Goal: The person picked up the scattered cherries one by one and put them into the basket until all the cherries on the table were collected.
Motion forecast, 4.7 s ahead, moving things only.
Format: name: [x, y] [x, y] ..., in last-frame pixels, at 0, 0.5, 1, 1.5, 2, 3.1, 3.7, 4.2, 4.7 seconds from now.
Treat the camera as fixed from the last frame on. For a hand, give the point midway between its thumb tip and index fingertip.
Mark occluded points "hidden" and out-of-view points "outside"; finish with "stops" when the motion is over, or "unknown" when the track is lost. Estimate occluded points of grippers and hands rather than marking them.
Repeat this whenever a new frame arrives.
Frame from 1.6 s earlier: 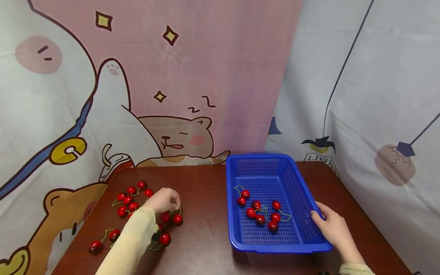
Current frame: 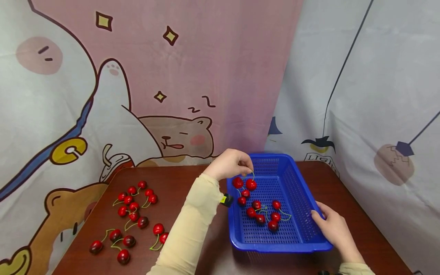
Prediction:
pair of red cherries: [245, 183] [254, 201] [257, 216] [255, 223] stops
left hand: [254, 173] [264, 192] [266, 208] [262, 216] [264, 214] [248, 188] [206, 188] [173, 192] [147, 188]

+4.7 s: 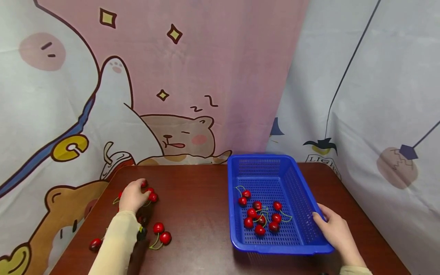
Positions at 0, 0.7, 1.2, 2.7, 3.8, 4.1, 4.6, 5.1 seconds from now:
pair of red cherries: [144, 184] [144, 184] [143, 183] [198, 171] [266, 191] [275, 199] [288, 220] [289, 225]
left hand: [148, 187] [141, 191] [140, 191] [193, 169] [266, 185] [276, 193] [291, 213] [294, 219]

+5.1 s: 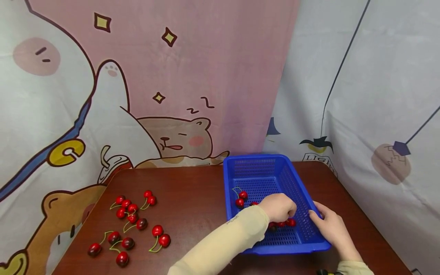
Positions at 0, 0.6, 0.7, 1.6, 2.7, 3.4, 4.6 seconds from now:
pair of red cherries: [287, 223] [287, 233] stops
left hand: [292, 218] [290, 213] [289, 210] [254, 180] [186, 197] [163, 222] [154, 252]

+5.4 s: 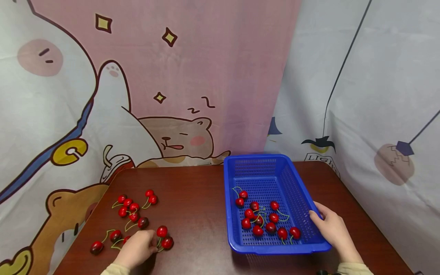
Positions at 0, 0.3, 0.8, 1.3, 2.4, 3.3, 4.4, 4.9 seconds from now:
pair of red cherries: [164, 238] [172, 233] [196, 203] [232, 180] [270, 186] [264, 205] stops
left hand: [157, 250] [162, 239] [189, 207] [223, 182] [266, 186] [265, 200] [255, 166] [235, 171]

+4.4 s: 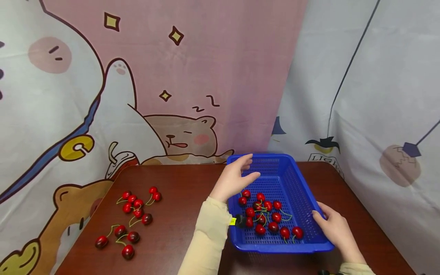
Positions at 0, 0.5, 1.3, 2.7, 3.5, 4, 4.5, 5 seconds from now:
left hand: [259, 165] [239, 170] [209, 187] [140, 210] [137, 215] [138, 215] [134, 208] [137, 196]

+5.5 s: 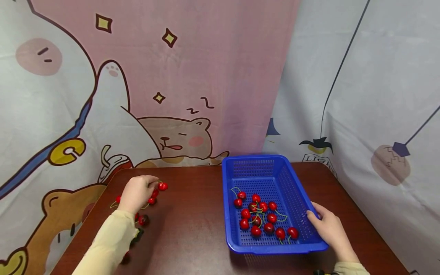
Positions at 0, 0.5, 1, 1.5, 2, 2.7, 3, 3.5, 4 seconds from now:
pair of red cherries: [159, 189] [203, 183] [241, 181] [269, 192] [281, 207] [287, 220] stops
left hand: [159, 184] [204, 176] [244, 173] [275, 183] [287, 199] [286, 207] [287, 201] [268, 180] [231, 163]

